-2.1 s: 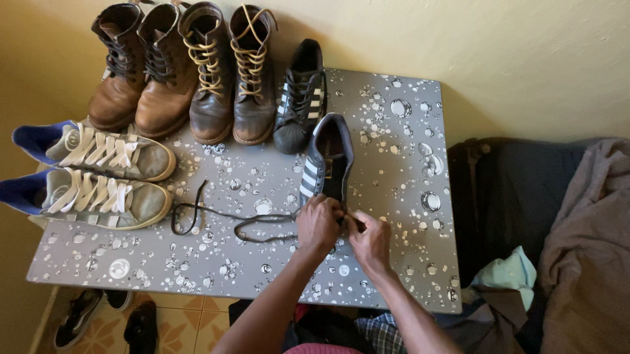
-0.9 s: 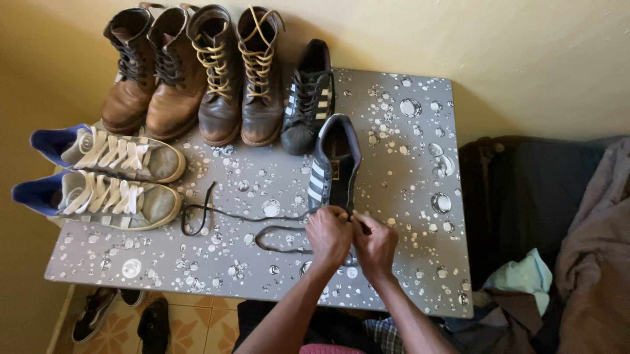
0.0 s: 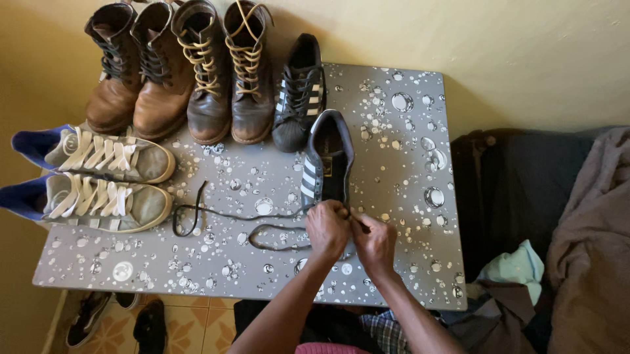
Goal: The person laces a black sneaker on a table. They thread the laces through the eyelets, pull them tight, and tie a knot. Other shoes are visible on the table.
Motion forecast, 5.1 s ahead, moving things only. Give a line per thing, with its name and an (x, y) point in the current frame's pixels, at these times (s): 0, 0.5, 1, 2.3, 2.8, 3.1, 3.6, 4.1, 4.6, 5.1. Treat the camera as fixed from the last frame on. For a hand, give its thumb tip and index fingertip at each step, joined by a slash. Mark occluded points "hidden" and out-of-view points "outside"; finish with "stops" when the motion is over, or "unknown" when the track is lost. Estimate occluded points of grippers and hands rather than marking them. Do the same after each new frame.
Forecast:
black shoelace: (282, 219) (284, 218) (283, 219) (282, 221) (286, 221) (287, 221) (281, 222) (278, 221) (372, 217) (405, 211)
left hand: (342, 210)/(342, 208) (342, 210)/(343, 203) (341, 209)/(342, 203) (345, 217)/(345, 207) (345, 224)/(343, 210) (344, 222)/(342, 208) (355, 240)/(333, 180) (357, 245)/(334, 190) stops
right hand: (353, 218)/(352, 212) (356, 220)/(354, 216) (356, 216)/(356, 211) (358, 210)/(357, 210) (411, 197)/(407, 192) (485, 176)/(479, 180) (419, 189)/(420, 188) (363, 218)/(363, 224) (475, 229)/(478, 239) outside

